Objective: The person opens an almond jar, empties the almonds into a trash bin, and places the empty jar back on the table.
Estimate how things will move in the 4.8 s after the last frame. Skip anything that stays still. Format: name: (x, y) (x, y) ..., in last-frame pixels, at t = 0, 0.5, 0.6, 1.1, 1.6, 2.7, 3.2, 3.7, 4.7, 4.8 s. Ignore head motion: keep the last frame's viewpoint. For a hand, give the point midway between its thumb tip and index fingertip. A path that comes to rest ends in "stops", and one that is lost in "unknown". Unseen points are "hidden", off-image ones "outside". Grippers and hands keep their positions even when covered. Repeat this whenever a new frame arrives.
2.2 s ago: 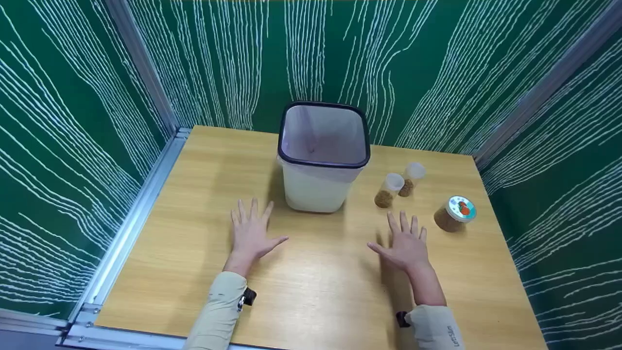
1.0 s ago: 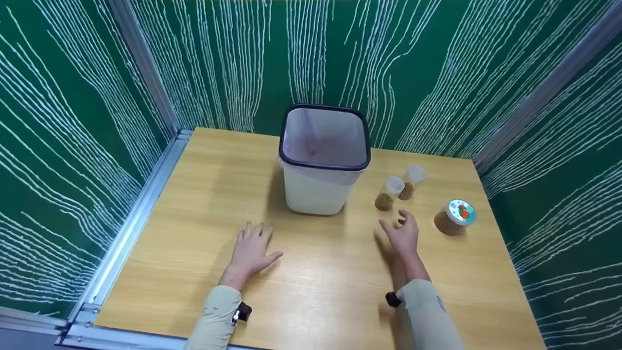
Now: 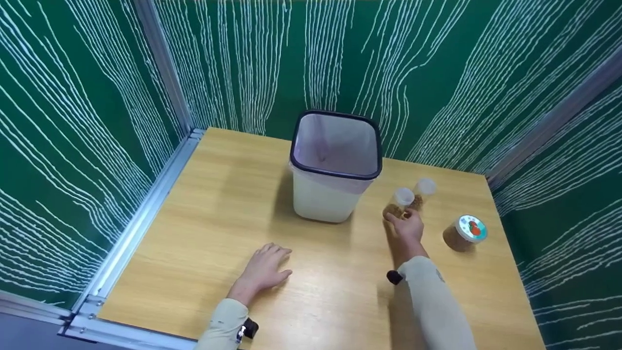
clear plastic almond jar: (398, 204) (397, 203) (397, 204) (395, 207) (390, 218) (346, 244) (340, 245) (339, 244) (344, 235) (344, 235)
translucent white jar lid: (404, 195) (404, 195) (404, 196) (398, 197) (392, 208) (337, 234) (326, 237) (325, 237) (327, 228) (326, 227)
left hand: (303, 259) (310, 268) (311, 268) (314, 260) (312, 242) (335, 229) (342, 236) (341, 239) (342, 227) (341, 230)
right hand: (408, 210) (405, 207) (404, 207) (402, 211) (397, 222) (358, 246) (355, 248) (357, 246) (365, 240) (366, 240)

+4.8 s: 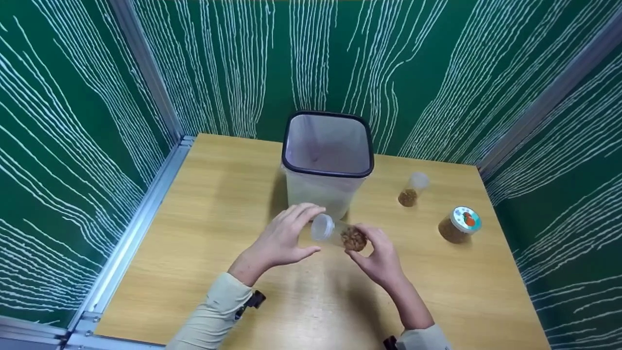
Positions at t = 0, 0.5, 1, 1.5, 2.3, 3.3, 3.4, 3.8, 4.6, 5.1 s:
translucent white jar lid: (322, 227) (319, 225) (317, 225) (316, 229) (318, 228) (318, 230) (318, 230) (315, 232) (310, 237) (302, 233)
left hand: (337, 229) (334, 225) (334, 224) (331, 227) (332, 227) (331, 231) (331, 231) (330, 231) (329, 236) (319, 234)

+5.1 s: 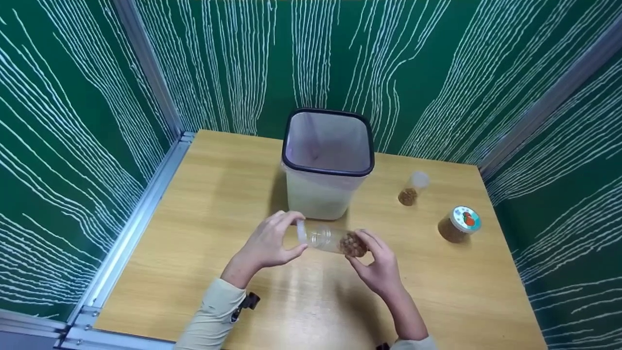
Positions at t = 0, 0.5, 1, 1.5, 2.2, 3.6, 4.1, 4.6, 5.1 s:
clear plastic almond jar: (337, 242) (341, 241) (345, 241) (346, 241) (349, 242) (351, 245) (363, 235) (387, 218) (403, 205)
translucent white jar lid: (301, 231) (284, 230) (265, 227) (243, 221) (229, 216) (222, 215) (223, 215) (223, 215) hidden
left hand: (318, 232) (301, 229) (282, 226) (259, 217) (246, 212) (236, 211) (239, 193) (263, 164) (284, 141)
right hand: (364, 242) (366, 242) (368, 243) (370, 243) (371, 245) (373, 247) (385, 240) (410, 223) (425, 209)

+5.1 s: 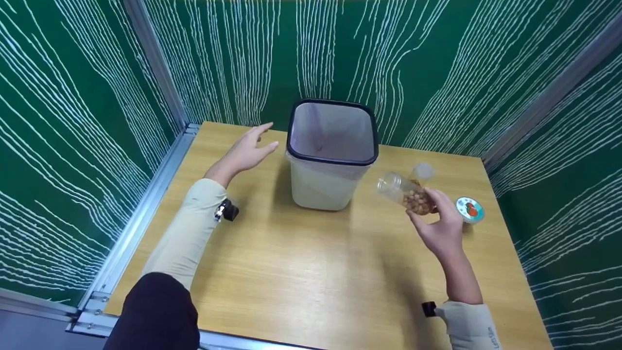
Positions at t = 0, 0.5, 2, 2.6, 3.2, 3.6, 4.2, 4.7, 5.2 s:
clear plastic almond jar: (406, 193) (412, 183) (427, 149) (426, 139) (422, 127) (416, 121) (404, 113) (400, 109) (395, 109)
left hand: (288, 130) (301, 119) stops
right hand: (428, 197) (433, 187) (447, 153) (447, 144) (444, 130) (440, 122) (430, 113) (425, 108) (419, 107)

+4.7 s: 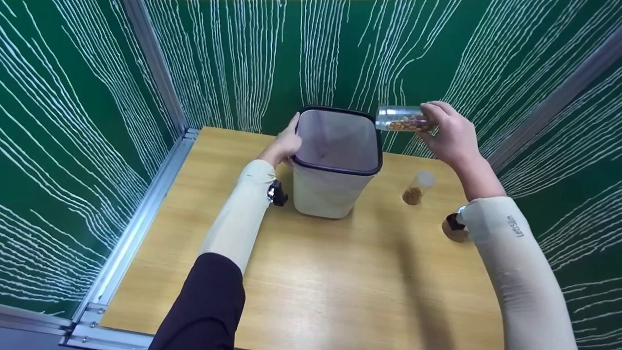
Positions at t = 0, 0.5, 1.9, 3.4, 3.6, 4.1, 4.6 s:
clear plastic almond jar: (405, 119) (400, 118) (388, 122) (381, 126) (380, 128) (376, 132) (374, 133)
right hand: (431, 118) (425, 116) (412, 117) (405, 120) stops

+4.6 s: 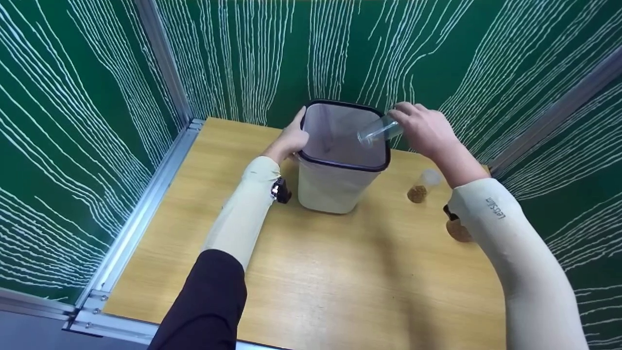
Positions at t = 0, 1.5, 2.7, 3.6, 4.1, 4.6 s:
clear plastic almond jar: (382, 129) (392, 113) (442, 110) (417, 141) (410, 157) (404, 168)
right hand: (409, 117) (417, 114) (439, 114) (424, 144) (417, 160) (411, 172)

